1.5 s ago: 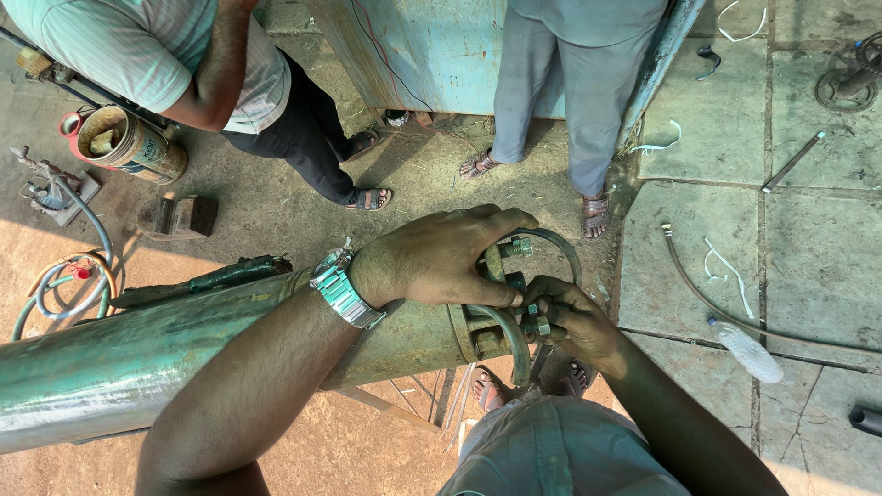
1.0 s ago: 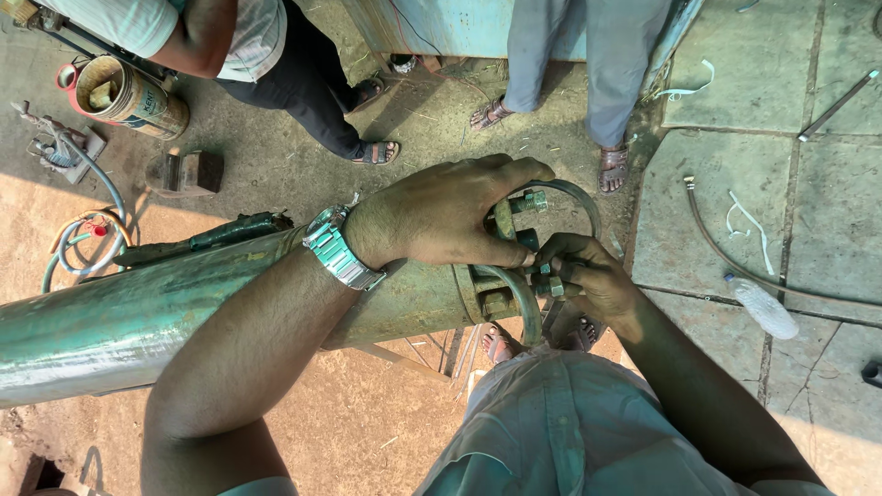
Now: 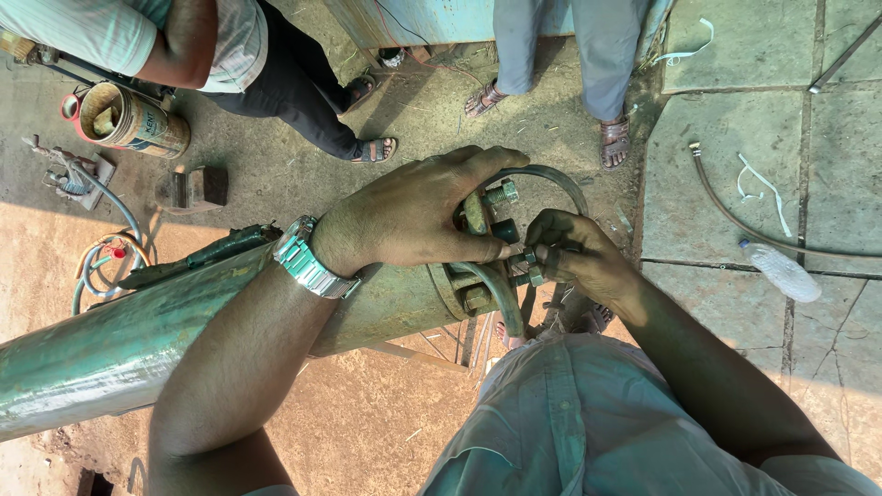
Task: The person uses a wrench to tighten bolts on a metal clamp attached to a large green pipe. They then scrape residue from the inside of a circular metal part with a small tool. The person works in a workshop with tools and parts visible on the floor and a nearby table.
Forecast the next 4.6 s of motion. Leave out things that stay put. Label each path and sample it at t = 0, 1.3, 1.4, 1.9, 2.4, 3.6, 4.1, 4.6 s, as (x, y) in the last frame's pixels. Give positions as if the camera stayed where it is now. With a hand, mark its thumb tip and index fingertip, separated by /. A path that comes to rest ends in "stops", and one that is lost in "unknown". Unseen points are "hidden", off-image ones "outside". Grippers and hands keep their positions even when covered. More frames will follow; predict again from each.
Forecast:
steel combination wrench: hidden (617, 236) (619, 236) (622, 231) (629, 211) (590, 272) stops
left hand: (510, 259)/(521, 153) (527, 206)/(498, 211) (521, 207)/(501, 204) (519, 208)/(503, 205) (519, 207)/(500, 207) (524, 186)/(526, 179) stops
right hand: (540, 251)/(535, 247) (587, 240)/(585, 231) (589, 239)/(587, 230) (589, 238)/(587, 228) (610, 215)/(607, 203) (567, 221)/(565, 265) (563, 237)/(531, 246) (621, 349)/(602, 271)

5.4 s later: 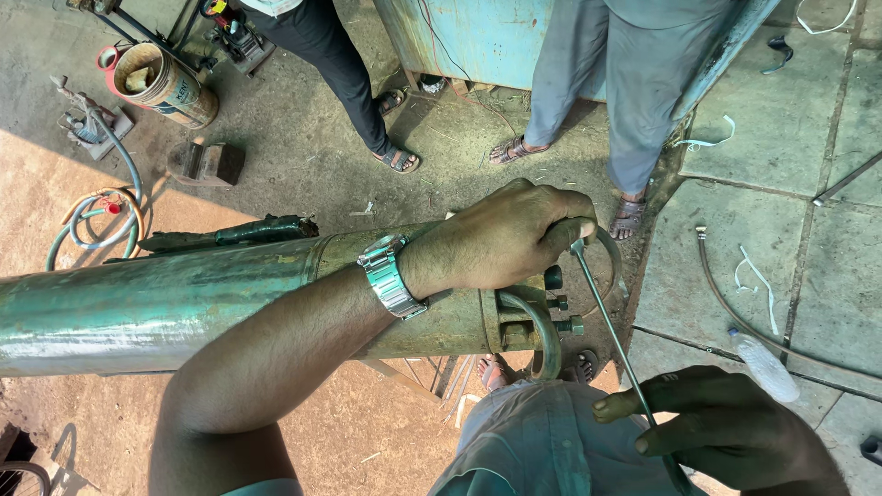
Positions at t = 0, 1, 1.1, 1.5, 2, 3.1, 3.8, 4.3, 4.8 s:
steel combination wrench: (623, 358) (622, 113) (613, 112) (557, 197) (587, 211) (663, 338) (578, 219) (589, 228) (584, 227)
steel hex bolt: (566, 245) (563, 243) (564, 238) (555, 237) (549, 253) (557, 246) (566, 237) (562, 269) (558, 262)
left hand: (587, 236)/(589, 234) (556, 234)/(560, 204) (548, 229)/(562, 177) (551, 233)/(562, 189) (558, 266)/(584, 223) (555, 254)/(589, 239) (566, 237)/(567, 200) (565, 296)/(580, 262) (568, 296)/(584, 264)
right hand: (686, 466)/(649, 440) (651, 33)/(655, 3) (631, 35)/outside (559, 160)/(546, 150) (603, 175)/(604, 167) (670, 406)/(666, 342) (577, 184)/(561, 195) (594, 192)/(592, 192) (594, 198)/(591, 197)

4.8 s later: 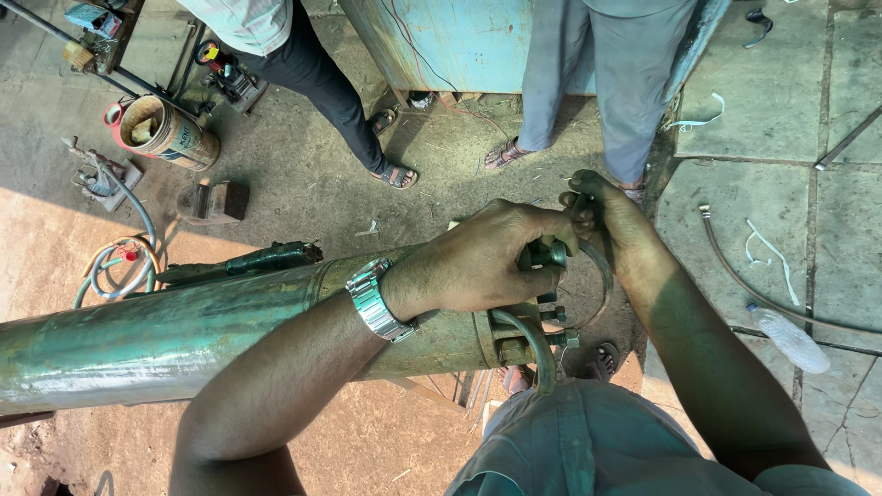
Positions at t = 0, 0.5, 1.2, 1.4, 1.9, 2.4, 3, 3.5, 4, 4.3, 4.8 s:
steel combination wrench: (575, 218) (601, 121) (654, 206) (648, 269) (645, 206) (585, 205) (593, 198) (666, 244) (639, 337) (632, 346) (623, 344)
steel hex bolt: (549, 254) (550, 256) (555, 264) (558, 259) (548, 256) (559, 251) (570, 255) (568, 257) (564, 260) (564, 261) (571, 260)
left hand: (555, 282)/(567, 251) (530, 220)/(541, 200) (562, 260)/(578, 244) (562, 247)/(572, 255) (540, 226)/(542, 221) (567, 292)/(572, 247) (568, 285)/(586, 249) (582, 261)/(597, 244) (567, 255)/(566, 253) (576, 254)/(576, 247) (573, 256)/(585, 233)
right hand: (580, 189)/(577, 188) (605, 55)/outside (637, 214)/(666, 180) (668, 313)/(687, 294) (670, 189)/(650, 176) (583, 163)/(577, 172) (592, 160)/(580, 176) (709, 218)/(690, 238) (658, 380)/(651, 354) (633, 389)/(633, 366) (606, 374)/(613, 362)

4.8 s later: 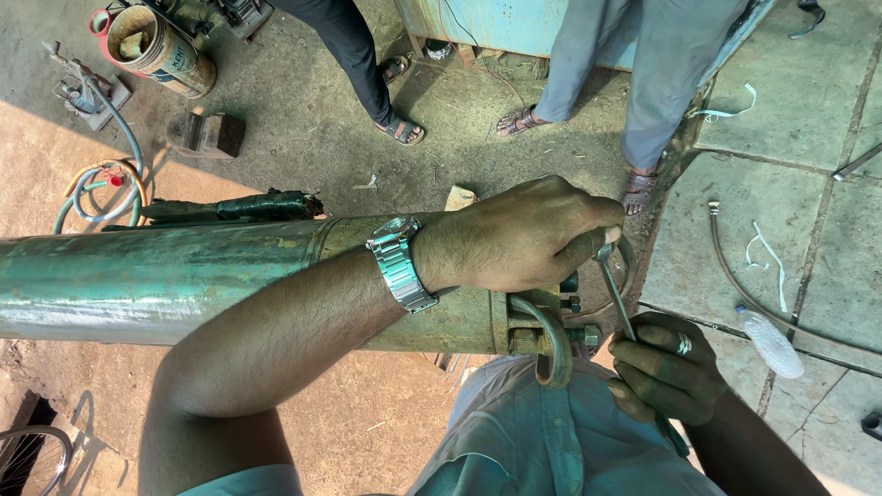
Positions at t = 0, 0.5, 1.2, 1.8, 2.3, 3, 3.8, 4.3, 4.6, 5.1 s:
steel combination wrench: (634, 344) (616, 323) (735, 258) (663, 195) (692, 329) (642, 274) (603, 279) (618, 285) (622, 300) (607, 283)
steel hex bolt: (597, 251) (593, 249) (585, 247) (582, 248) (580, 249) (582, 243) (572, 243) (582, 240) (585, 245) (593, 238)
left hand: (604, 249)/(620, 225) (618, 244)/(629, 226) (588, 216)/(591, 221) (588, 243)/(583, 227) (590, 229)/(620, 190) (580, 263)/(621, 241) (582, 266)/(610, 237) (590, 259)/(599, 245) (596, 265)/(611, 246) (614, 263)/(637, 230)
right hand: (612, 373)/(621, 361) (597, 341)/(595, 345) (712, 224)/(685, 189) (678, 132)/(663, 158) (719, 352)/(689, 320) (675, 290)/(679, 295) (630, 303)/(624, 291) (637, 309)/(632, 292) (642, 331)/(628, 306) (620, 304)/(607, 281)

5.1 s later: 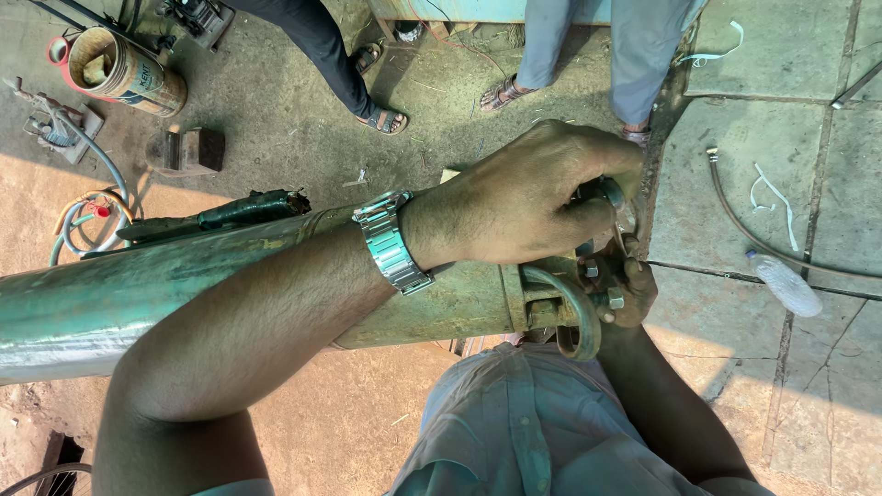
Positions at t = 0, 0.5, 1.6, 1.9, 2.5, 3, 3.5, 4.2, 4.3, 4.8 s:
steel combination wrench: (619, 241) (626, 244) (603, 119) (618, 105) (684, 167) (717, 182) (737, 207) (696, 258) (684, 265) (679, 264)
left hand: (632, 213)/(653, 173) (601, 202)/(603, 195) (584, 180)/(579, 154) (598, 216)/(607, 182) (611, 218)/(585, 198) (634, 210)/(601, 209) (624, 203)/(604, 204) (609, 215)/(578, 211) (613, 197)/(583, 209) (618, 163)/(616, 173)
right hand: (636, 261)/(619, 239) (654, 285)/(631, 253) (608, 75)/(591, 97) (623, 87)/(600, 99) (700, 120)/(682, 126) (734, 154)/(714, 157) (754, 179)/(733, 179) (704, 236)/(689, 238) (689, 243)/(674, 245) (684, 241)/(669, 245)

